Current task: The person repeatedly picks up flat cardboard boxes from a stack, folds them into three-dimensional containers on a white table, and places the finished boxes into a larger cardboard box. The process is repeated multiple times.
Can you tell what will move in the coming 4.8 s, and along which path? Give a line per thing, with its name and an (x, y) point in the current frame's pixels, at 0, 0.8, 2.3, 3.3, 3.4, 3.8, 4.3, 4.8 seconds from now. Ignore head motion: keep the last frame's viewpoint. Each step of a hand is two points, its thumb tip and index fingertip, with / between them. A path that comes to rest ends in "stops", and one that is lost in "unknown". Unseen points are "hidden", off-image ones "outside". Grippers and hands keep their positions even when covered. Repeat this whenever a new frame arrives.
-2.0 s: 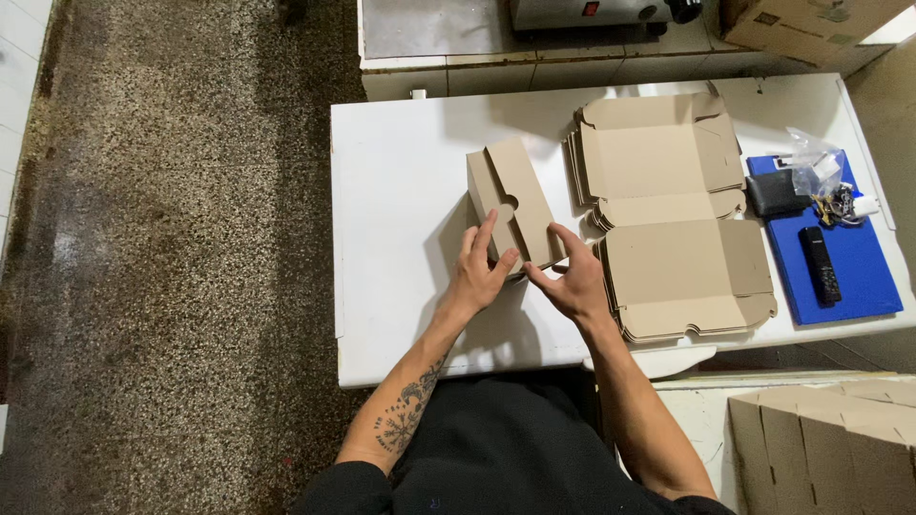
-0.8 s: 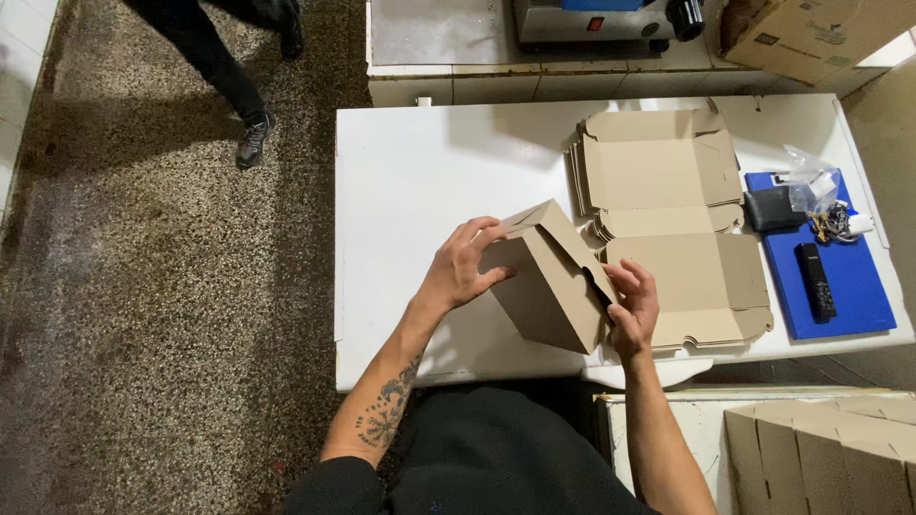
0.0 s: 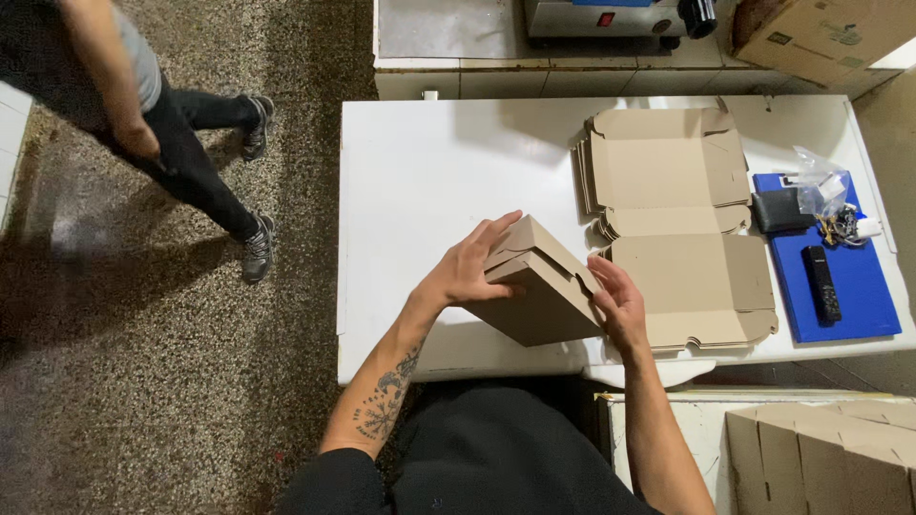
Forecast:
brown cardboard clamshell box: (538, 282) (522, 288) (531, 279) (538, 268) (541, 267) (529, 255) (515, 241) (507, 240)
left hand: (519, 299)/(520, 213) (477, 266)/(477, 227) (513, 272)/(503, 229) (518, 272)/(507, 233) (519, 271)/(506, 235) (472, 279)/(471, 253) (445, 263)/(466, 219) (440, 283)/(462, 267)
right hand: (592, 295)/(596, 257) (579, 277)/(589, 248) (508, 301)/(520, 232) (506, 285)/(524, 234) (504, 287)/(524, 237) (572, 266)/(630, 211) (572, 279)/(570, 232) (550, 304)/(550, 265)

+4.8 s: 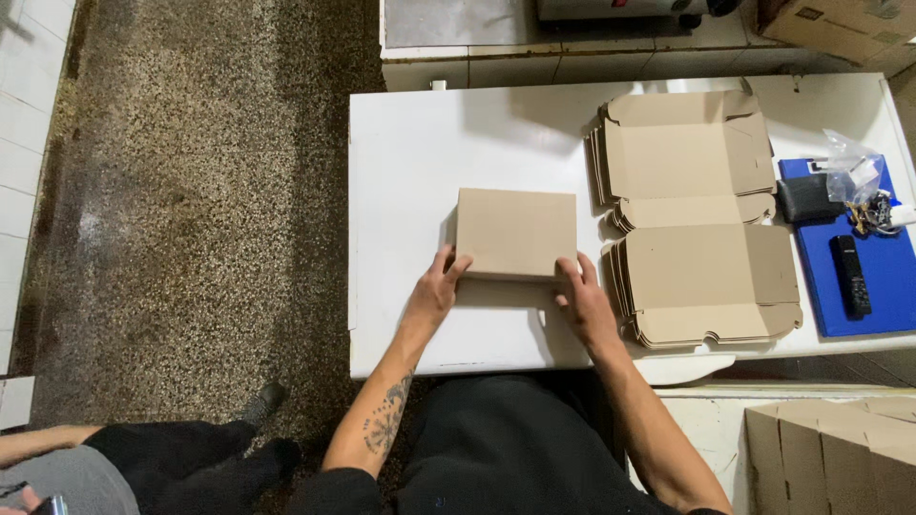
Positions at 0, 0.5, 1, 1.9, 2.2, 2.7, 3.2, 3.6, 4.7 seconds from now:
brown cardboard clamshell box: (515, 235) (519, 234) (537, 246) outside outside outside outside outside (749, 462)
left hand: (448, 278)/(470, 262) (474, 264)/(447, 229) (478, 272)/(462, 247) (657, 439)/(658, 411) (680, 446)/(681, 425) (697, 432)/(694, 414) (699, 428)/(699, 412) (706, 428)/(709, 414) (524, 299)/(525, 288)
right hand: (560, 299)/(560, 260) (571, 266)/(580, 248) (586, 295)/(597, 271) outside outside outside outside outside (634, 303)/(648, 299)

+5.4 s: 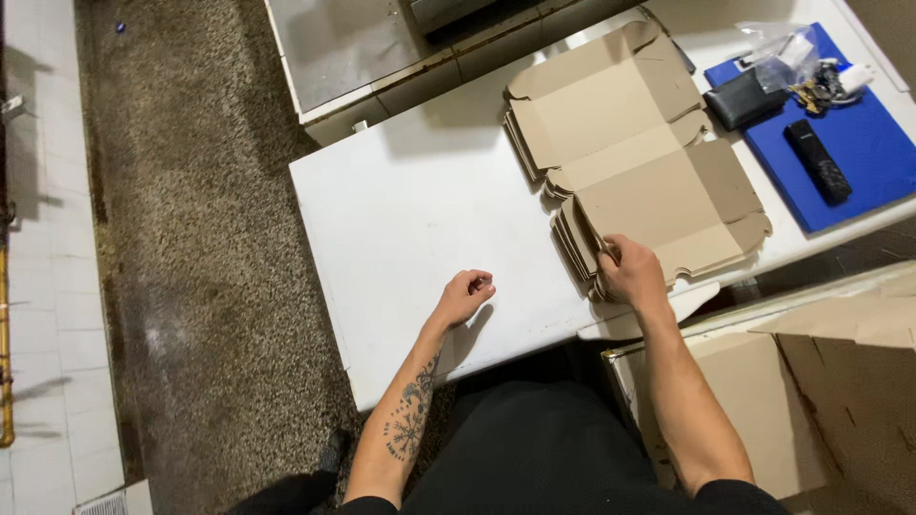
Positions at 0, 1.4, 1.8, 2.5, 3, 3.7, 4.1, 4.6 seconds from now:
brown cardboard clamshell box: (633, 157) (414, 241) (408, 240) (398, 254) (412, 278) (409, 278) stops
left hand: (492, 288)/(489, 278) (444, 311)/(450, 292) (444, 293)/(445, 284) (464, 293)/(468, 289) (471, 317)/(465, 328) (479, 240)/(465, 248) stops
right hand: (601, 255)/(602, 243) (516, 297)/(495, 285) (526, 289)/(512, 287) (489, 281)/(482, 280) (528, 248)/(539, 228) (522, 262)/(514, 260) stops

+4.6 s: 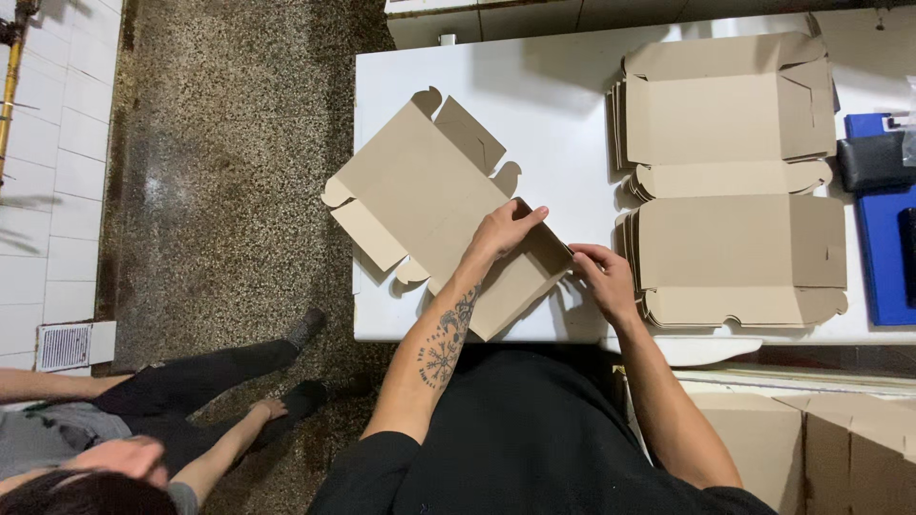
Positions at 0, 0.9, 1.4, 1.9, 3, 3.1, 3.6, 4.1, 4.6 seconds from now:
brown cardboard clamshell box: (448, 217) (445, 203) (461, 197) (467, 187) (471, 188) (468, 189) (467, 189) (467, 182) (455, 173)
left hand: (551, 210)/(526, 215) (411, 291)/(419, 283) (442, 266)/(440, 267) (469, 246)/(471, 250) (512, 252)/(513, 251) (512, 250)/(513, 250) (510, 251)/(514, 254) (448, 236)/(448, 237) (516, 290)/(508, 261)
right hand: (575, 254)/(570, 246) (538, 265)/(525, 227) (530, 252)/(528, 250) (526, 253)/(522, 254) (551, 254)/(546, 255) (545, 253)/(540, 256) (546, 254)/(540, 254) (592, 253)/(586, 231) (536, 249)/(525, 249)

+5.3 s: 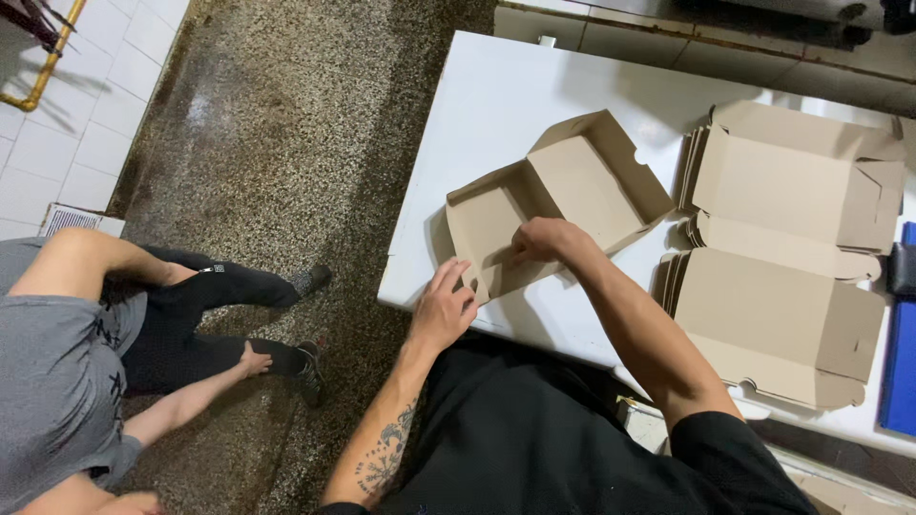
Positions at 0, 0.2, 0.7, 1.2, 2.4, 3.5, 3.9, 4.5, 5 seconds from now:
brown cardboard clamshell box: (551, 200) (553, 199) (570, 208) (573, 206) (579, 200) (571, 203) (574, 208) (560, 255) (554, 258)
left hand: (476, 298)/(467, 299) (465, 299)/(462, 297) (463, 285)/(464, 284) (472, 267)/(468, 273) (520, 261)/(522, 262) (541, 281)/(539, 279) (535, 200)/(525, 193) (475, 233)/(505, 202) (473, 250)/(505, 232)
right hand: (513, 266)/(516, 260) (512, 253)/(519, 245) (542, 239)/(538, 231) (545, 269)/(539, 263) (575, 270)/(571, 267) (591, 264)/(605, 285) (634, 204)/(661, 194) (633, 277)/(630, 226) (638, 308)/(622, 267)

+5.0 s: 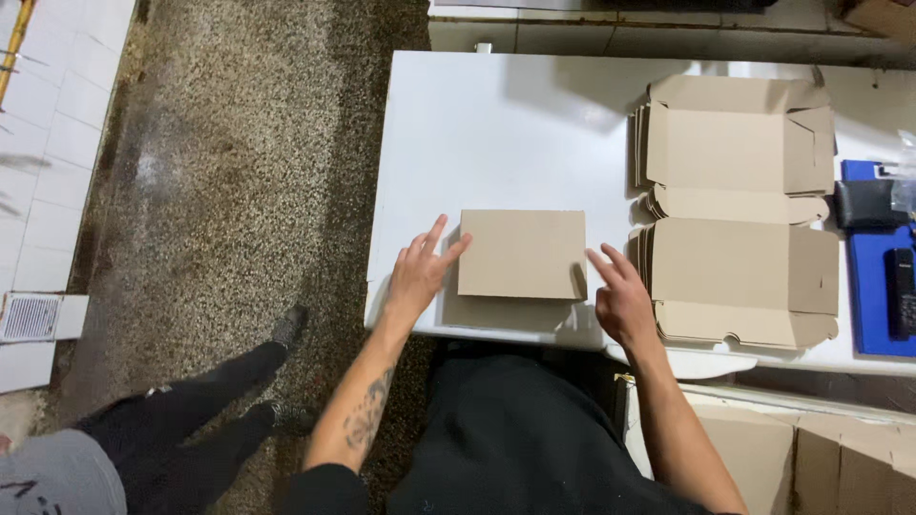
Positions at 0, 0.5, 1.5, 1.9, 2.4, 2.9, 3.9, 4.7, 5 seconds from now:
brown cardboard clamshell box: (522, 255) (520, 257) (742, 513) (746, 501) (748, 500) (758, 492) stops
flat brown cardboard box blank: (741, 209) (741, 209) (741, 209) (741, 209) (741, 209) (741, 209) (741, 209) (673, 149) (472, 160)
left hand: (443, 261)/(470, 239) (472, 286)/(455, 267) (708, 450)/(722, 434) (720, 453)/(728, 431) (709, 447)/(723, 432) (621, 377)/(621, 372) (482, 283)/(481, 272) (481, 273)/(482, 263) (471, 248)/(466, 224)
right hand: (609, 287)/(587, 252) (568, 289)/(579, 275) outside outside outside outside (651, 254)/(682, 248) (649, 219)/(640, 208) (529, 237)/(521, 231)

